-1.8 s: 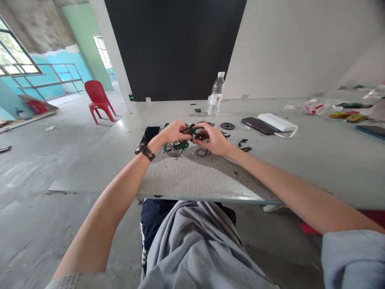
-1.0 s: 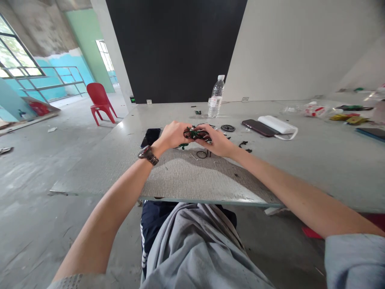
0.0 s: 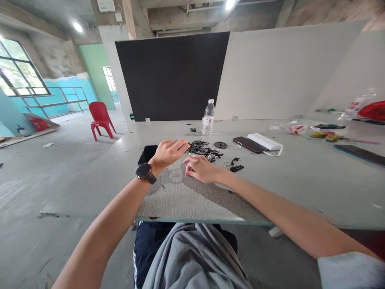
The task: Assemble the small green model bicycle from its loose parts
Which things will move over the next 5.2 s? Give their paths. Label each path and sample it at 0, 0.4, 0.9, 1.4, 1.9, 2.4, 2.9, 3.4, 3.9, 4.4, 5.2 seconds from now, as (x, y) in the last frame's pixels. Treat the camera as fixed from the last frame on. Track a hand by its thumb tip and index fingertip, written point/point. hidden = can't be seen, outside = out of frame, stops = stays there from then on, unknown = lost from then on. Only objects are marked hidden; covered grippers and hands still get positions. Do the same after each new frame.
small green model bicycle: (189, 150) (190, 151) (196, 157) (197, 158) (197, 156) (197, 156) (198, 161) (197, 163) (199, 165) stops
left hand: (184, 146)/(186, 148) (184, 146)/(186, 150) (194, 155)/(191, 158) (194, 155)/(190, 158) (192, 154)/(192, 156) (194, 154)/(192, 156) (196, 160)/(195, 157) (196, 160)/(194, 159) (196, 159)/(194, 161) (197, 160)/(194, 164) (198, 162)/(196, 164)
right hand: (186, 172)/(190, 178) (185, 175)/(190, 177) (203, 141)/(201, 143) (198, 145)/(200, 145) (200, 143)/(197, 140) (196, 147)/(194, 144) (194, 151)/(193, 154) (194, 154)/(193, 154) (197, 157)/(193, 158) (200, 157)/(200, 161) (197, 162)/(197, 164)

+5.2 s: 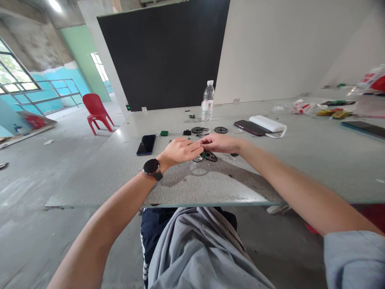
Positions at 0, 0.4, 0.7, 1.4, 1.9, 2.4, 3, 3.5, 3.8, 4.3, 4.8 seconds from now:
left hand: (198, 148)/(196, 150) (194, 146)/(192, 146) (193, 145)/(192, 145) (195, 152)/(196, 149) (198, 155)/(198, 153) stops
right hand: (197, 148)/(197, 150) (196, 138)/(193, 137) (196, 141)/(193, 139) (195, 148)/(194, 149) (198, 151)/(199, 154) (199, 153)/(199, 155) (199, 153)/(199, 156) (199, 155)/(196, 158) stops

